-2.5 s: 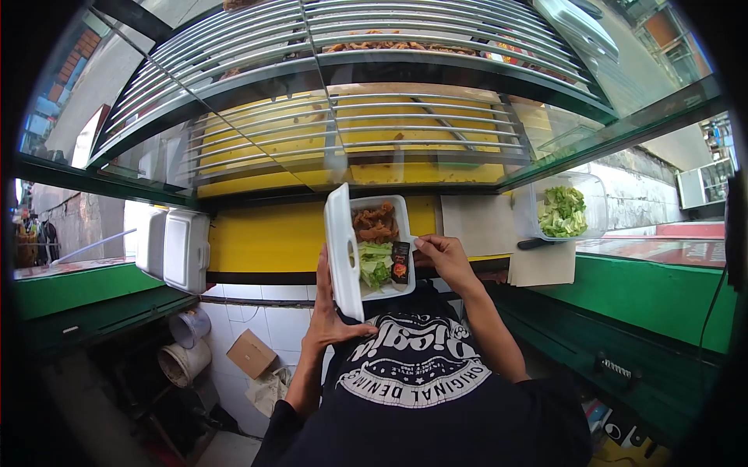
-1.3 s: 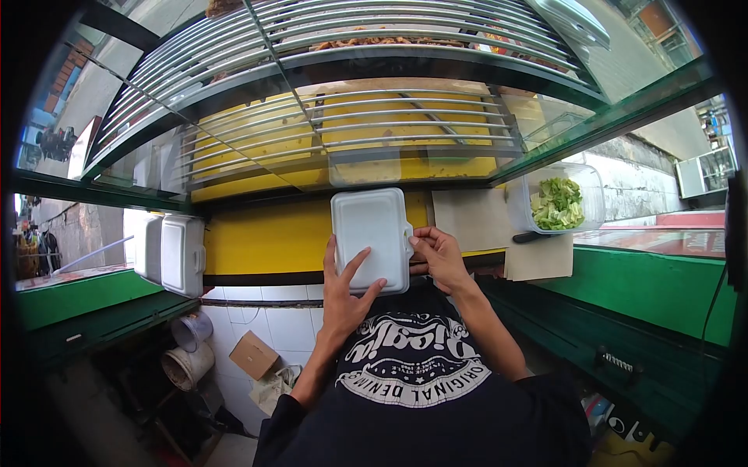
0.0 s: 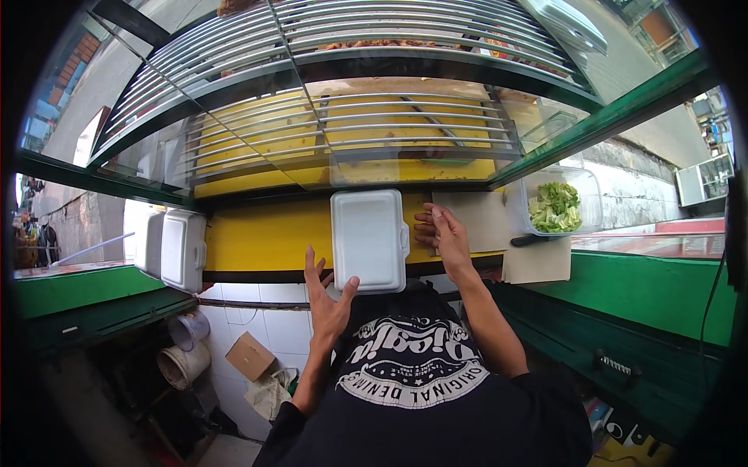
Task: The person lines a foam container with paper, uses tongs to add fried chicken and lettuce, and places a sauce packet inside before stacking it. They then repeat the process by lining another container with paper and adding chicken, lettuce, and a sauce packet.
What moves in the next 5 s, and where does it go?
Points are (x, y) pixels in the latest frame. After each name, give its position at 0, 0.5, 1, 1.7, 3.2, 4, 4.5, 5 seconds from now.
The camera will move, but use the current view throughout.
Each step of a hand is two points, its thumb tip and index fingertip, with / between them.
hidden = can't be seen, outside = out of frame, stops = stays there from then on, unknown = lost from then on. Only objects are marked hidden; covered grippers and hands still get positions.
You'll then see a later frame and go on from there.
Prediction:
white foam clamshell container: (369, 241) (368, 247) (353, 258) (230, 315) (67, 128) (75, 119) (76, 131) (76, 131)
left hand: (356, 278)/(311, 250) (361, 283)/(341, 274) (335, 290)/(307, 283) (220, 341)/(219, 318) (94, 95)/(110, 92) (101, 88)/(119, 85) (73, 139)/(88, 130) (144, 265)/(148, 257)
right hand: (433, 211)/(423, 207) (382, 205)/(394, 191) (378, 231)/(385, 212) (246, 306)/(259, 279) (176, 275)/(182, 263) (179, 275)/(187, 260) (165, 276)/(175, 253) (149, 284)/(130, 252)

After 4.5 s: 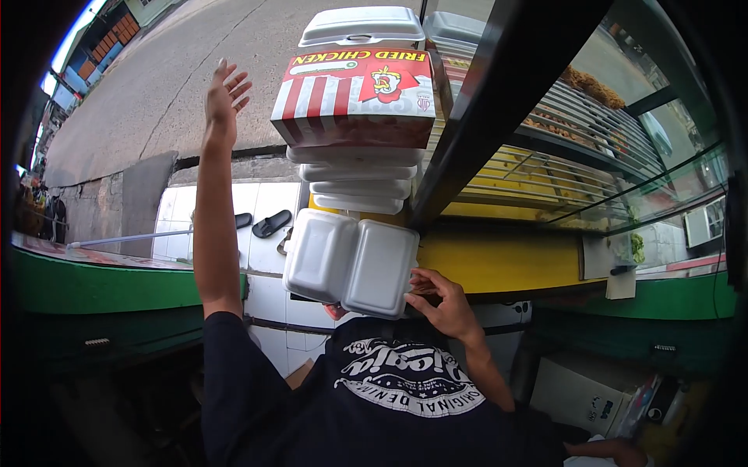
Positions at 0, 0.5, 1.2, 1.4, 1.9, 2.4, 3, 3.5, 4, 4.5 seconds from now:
white foam clamshell container: (352, 263) (357, 261) (356, 265) (349, 258) (518, 282) (517, 272) (518, 268) (520, 270) (520, 270) (552, 270)
sliding glass door panel: (614, 183) (614, 183) (614, 183) (614, 183) (614, 183) (614, 183) (614, 183) (605, 176) (580, 180) (595, 183)
left hand: (225, 60)/(235, 66) (291, 282)/(291, 272) (279, 300)/(293, 276) (322, 304)/(303, 271) (342, 284)/(316, 256) (492, 289)/(474, 259) (491, 275)/(482, 259) (492, 275)/(484, 258) (497, 273)/(490, 253) (566, 256)/(560, 243)
right hand: (408, 299)/(413, 272) (320, 309)/(297, 263) (329, 312)/(303, 267) (329, 300)/(340, 250) (556, 305)/(568, 302) (555, 295)/(557, 288) (672, 222)/(671, 213) (661, 216)/(658, 206) (616, 233)/(632, 203) (589, 272)/(595, 261)

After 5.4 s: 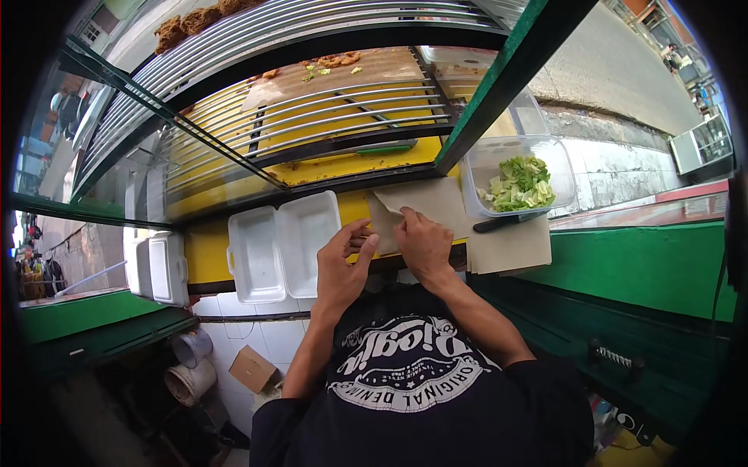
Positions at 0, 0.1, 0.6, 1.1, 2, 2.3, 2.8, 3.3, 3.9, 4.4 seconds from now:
white foam clamshell container: (284, 248) (284, 248) (284, 248) (284, 248) (284, 248) (284, 248) (284, 248) (284, 248) (284, 248) (248, 259)
brown paper sheet: (418, 210) (414, 207) (297, 245) (308, 241) (327, 240) (324, 243) (329, 245) (326, 242) (312, 245) (288, 255)
left hand: (374, 238)/(369, 224) (353, 233)/(367, 224) (285, 261)/(275, 234) (284, 248)/(258, 217) (341, 259)/(322, 218) (337, 254)/(321, 216) (319, 269)/(312, 220) (307, 254)/(308, 220) (278, 320)/(273, 318) (273, 293)/(281, 292)
right hand: (406, 232)/(410, 215) (411, 232)/(410, 217) (352, 271)/(353, 223) (329, 231)/(339, 234) (339, 233)/(345, 231) (328, 255)/(318, 221) (350, 263)/(324, 219) (345, 265)/(317, 217) (312, 264)/(307, 213) (318, 201)/(326, 158)

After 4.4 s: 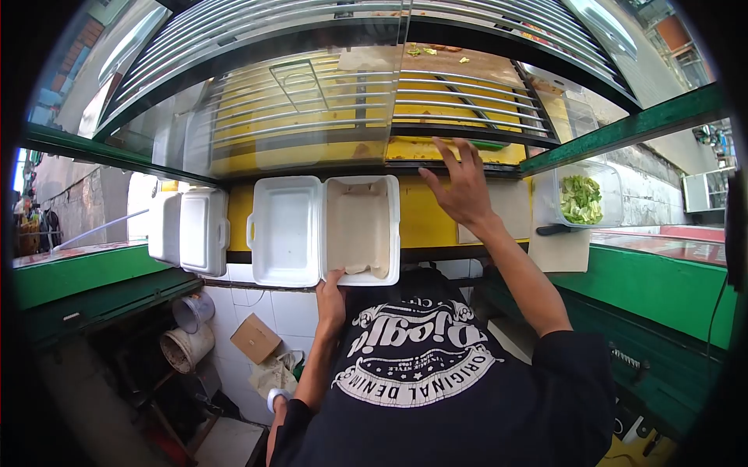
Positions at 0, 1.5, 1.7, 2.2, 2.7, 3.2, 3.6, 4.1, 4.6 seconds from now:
white foam clamshell container: (324, 231) (336, 240) (355, 234) (370, 226) (358, 231) (357, 236) (366, 227) (362, 230) (358, 238)
brown paper sheet: (358, 230) (383, 227) (400, 227) stops
metal tongs with green grips: (465, 114) hidden (484, 69) (509, 206) (504, 101) (488, 65) (518, 170) (513, 107) (489, 63)
fried chicken pieces: hidden hidden hidden (425, 161) (391, 184) stops
fried chicken pieces: hidden hidden hidden hidden hidden hidden (435, 116) (401, 196) (402, 200)
left hand: (339, 269)/(344, 269) (369, 281)/(374, 260) (382, 279)/(389, 265) (392, 275)/(401, 268) (379, 265)/(391, 276) (386, 271)/(395, 277) (393, 271)/(402, 272) (383, 270)/(386, 287) (387, 276)/(396, 280)
right hand: (421, 181)/(438, 140) (471, 47)/(475, 26) (488, 78)/(497, 65) (550, 245)/(559, 209) (539, 148)/(556, 123) (501, 71)/(512, 53) (565, 219)/(575, 184) (547, 158)/(568, 135) (498, 72)/(509, 57)

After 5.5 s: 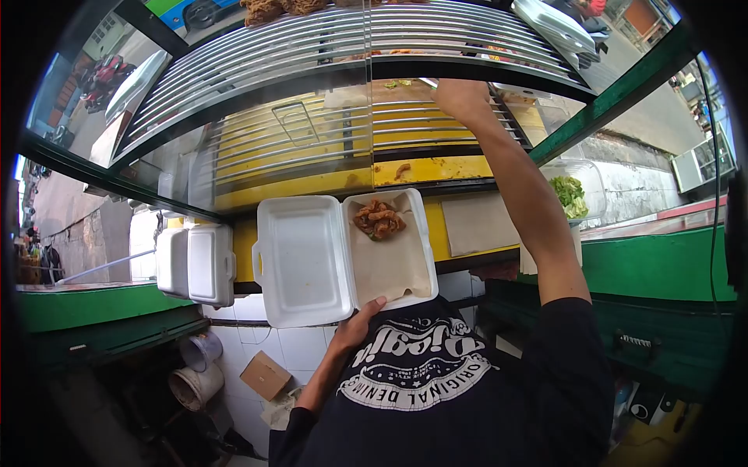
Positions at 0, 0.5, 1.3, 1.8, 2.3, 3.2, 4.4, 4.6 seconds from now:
white foam clamshell container: (346, 257) (361, 248) (353, 247) (350, 249) (355, 248) (346, 255) (316, 262) (331, 261)
brown paper sheet: (389, 250) (403, 242) (395, 239) (393, 242) (397, 243) (387, 251) (354, 267) (369, 264)
metal tongs with green grips: (432, 84) (471, 111) (460, 228) (482, 107) (469, 98) (444, 289) (187, 229) (208, 219)
fried chicken pieces: (376, 216) (391, 208) (383, 205) (382, 209) (388, 210) (379, 218) (350, 234) (365, 231)
fried chicken pieces: (383, 226) (398, 219) (389, 213) (390, 217) (395, 218) (385, 228) (355, 243) (371, 239)
fried chicken pieces: hidden (397, 85) (389, 246) (384, 253) (389, 254) (380, 262) (350, 260) (366, 257)
fried chicken pieces: hidden hidden hidden hidden (399, 54) (396, 224) (369, 240) (385, 238)
left hand: (379, 300)/(384, 296) (390, 290)/(399, 289) (388, 288)/(400, 295) (377, 290)/(391, 292) (381, 290)/(392, 294) (374, 299)/(389, 300) (335, 307)/(345, 310) (351, 303)/(361, 306)
right hand: (437, 87)/(444, 81) (496, 144)/(511, 140) (507, 254)/(506, 225) (505, 133)/(522, 114) (487, 119)/(494, 110) (497, 307)/(495, 274) (246, 182)/(224, 166) (273, 187)/(260, 160)

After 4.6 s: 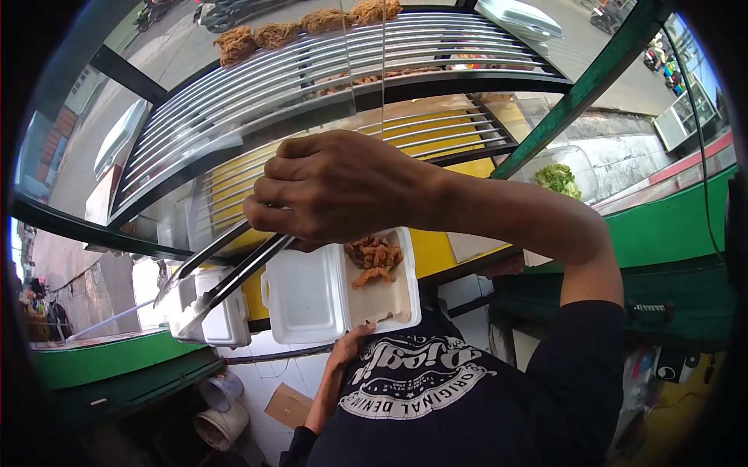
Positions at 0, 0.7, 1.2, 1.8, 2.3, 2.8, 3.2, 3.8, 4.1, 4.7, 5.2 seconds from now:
white foam clamshell container: (341, 286) (395, 270) (429, 263) (460, 256) (459, 251) stops
brown paper sheet: (379, 284) (431, 270) (462, 258) (492, 252) (490, 248) (486, 245) stops
metal tongs with green grips: (222, 269) (403, 218) (510, 190) (598, 177) (608, 188) (602, 180) (598, 179) (578, 234) (603, 183) (598, 194) (592, 186)
fried chicken pieces: (369, 252) (425, 236) (454, 226) (484, 221) (483, 220) (478, 215) stops
fried chicken pieces: (376, 259) (431, 245) (460, 234) (489, 229) (488, 227) (483, 224) stops
fried chicken pieces: (374, 277) (428, 264) (458, 253) (487, 247) (485, 244) (480, 242) stops
fried chicken pieces: (389, 256) (443, 243) (471, 231) (501, 228) (499, 225) (495, 221) stops
bunch of lettuce leaves: hidden hidden hidden (573, 173) (577, 171) (483, 264) (484, 263) (486, 260) stops
bunch of lettuce leaves: hidden hidden hidden hidden hidden hidden (561, 170) (477, 258) stops
bunch of lettuce leaves: hidden hidden hidden hidden hidden hidden hidden hidden hidden (554, 186) (481, 268)
left hand: (368, 323)/(377, 325) (423, 313)/(428, 319) (461, 303)/(460, 302) (493, 292)/(486, 295) (490, 288)/(481, 288) (485, 288)/(479, 289) (487, 285)/(481, 286) (482, 286)/(480, 288) (485, 284)/(482, 288) (485, 283)/(482, 285) (488, 283)/(484, 282)
right hand: (280, 228)/(264, 204) (462, 171)/(462, 147) (543, 177)/(540, 139) (620, 195)/(623, 180) (641, 203)/(641, 185) (632, 202)/(632, 180) (626, 195)/(625, 181) (612, 241)/(606, 217) (631, 202)/(630, 178) (629, 208)/(625, 194) (620, 207)/(617, 183)

